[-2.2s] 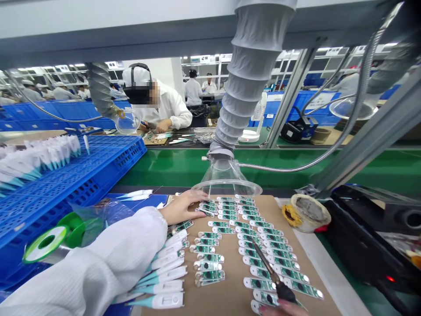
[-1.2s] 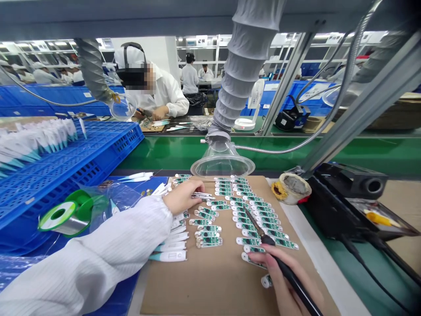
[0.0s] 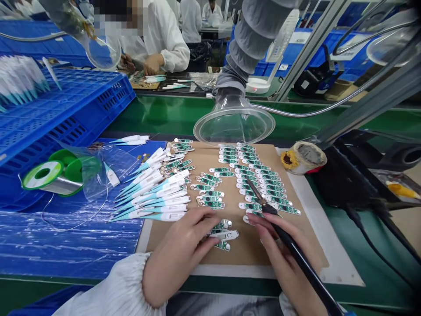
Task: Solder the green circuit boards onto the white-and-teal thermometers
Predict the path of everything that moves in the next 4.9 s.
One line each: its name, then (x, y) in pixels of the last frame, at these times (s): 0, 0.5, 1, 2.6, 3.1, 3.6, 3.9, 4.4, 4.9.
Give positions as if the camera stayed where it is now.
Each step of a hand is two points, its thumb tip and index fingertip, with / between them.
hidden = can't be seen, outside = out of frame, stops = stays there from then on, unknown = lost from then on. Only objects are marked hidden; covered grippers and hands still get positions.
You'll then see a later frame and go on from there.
black soldering iron: (286, 239) (264, 251) (264, 249) (276, 236) (253, 234) (266, 241) (274, 243) (271, 251) (269, 252)
green circuit board: (225, 235) (224, 234) (219, 232) (221, 238) (217, 235) stops
green circuit board: (222, 225) (222, 218) (219, 216) (221, 224) (220, 225) (217, 218) (220, 226) stops
green circuit board: hidden hidden (228, 229) (232, 215) (217, 212) (219, 210) (221, 218) stops
left hand: (215, 237)/(225, 222) (211, 223)/(218, 216) (202, 212)/(209, 205) (213, 255)/(222, 240) (206, 230)/(217, 225) (207, 211)/(218, 207) (215, 211)/(221, 214) (215, 252)/(221, 220) (214, 254)/(215, 217)
right hand: (259, 228)/(262, 217) (238, 240)/(235, 224) (242, 235)/(237, 222) (250, 223)/(246, 210) (241, 222)/(221, 205) (246, 224)/(236, 210) (250, 230)/(244, 216) (248, 233)/(242, 218) (249, 236)/(240, 220)

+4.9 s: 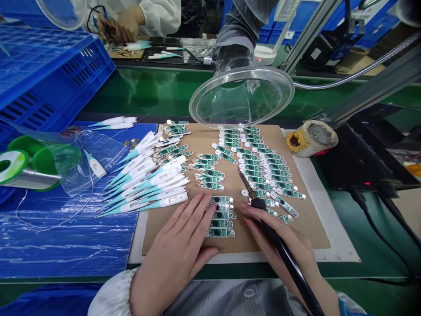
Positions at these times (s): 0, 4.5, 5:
left hand: (217, 243)/(217, 206) (169, 203)/(178, 200) (169, 205)/(176, 206)

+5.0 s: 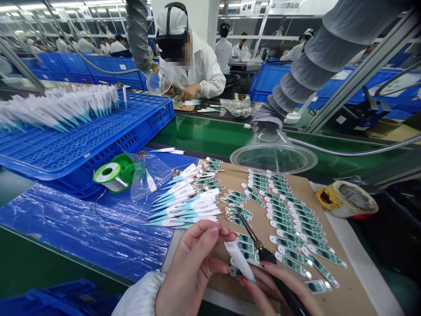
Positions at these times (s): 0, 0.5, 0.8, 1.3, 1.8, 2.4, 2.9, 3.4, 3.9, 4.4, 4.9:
black soldering iron: hidden (291, 274) (280, 276) (331, 273) (321, 274) (316, 279) (314, 276) stops
white-and-teal thermometer: (241, 262) (162, 246) (169, 243) (180, 239) (189, 236) (186, 235) stops
left hand: (221, 225)/(222, 229) (196, 257)/(208, 253) (228, 229)/(231, 236) (232, 231)/(234, 238) stops

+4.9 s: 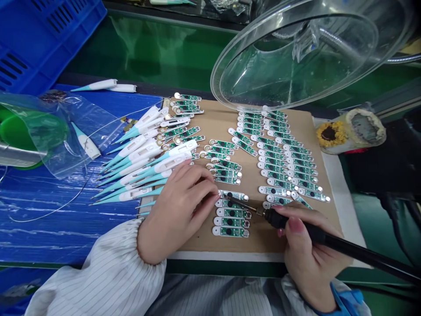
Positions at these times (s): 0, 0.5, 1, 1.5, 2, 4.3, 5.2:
black soldering iron: (313, 233) (313, 233) (319, 233) (313, 230) (314, 231) hidden (288, 261)
white-and-teal thermometer: (148, 213) (148, 213) (148, 212) (148, 212) (148, 212) (173, 218) (173, 218)
white-and-teal thermometer: (86, 142) (86, 142) (86, 142) (86, 142) (86, 142) (45, 123) (227, 234)
left hand: (215, 192)/(218, 198) (215, 191)/(217, 197) (216, 191)/(217, 198) (216, 189)/(217, 196) (216, 190)/(217, 196) (57, 144)/(70, 126) (147, 192)/(163, 190)
right hand: (283, 216)/(276, 212) (282, 216)/(275, 212) (298, 214)/(288, 214) (284, 214)/(278, 212) (289, 212)/(280, 211) unknown

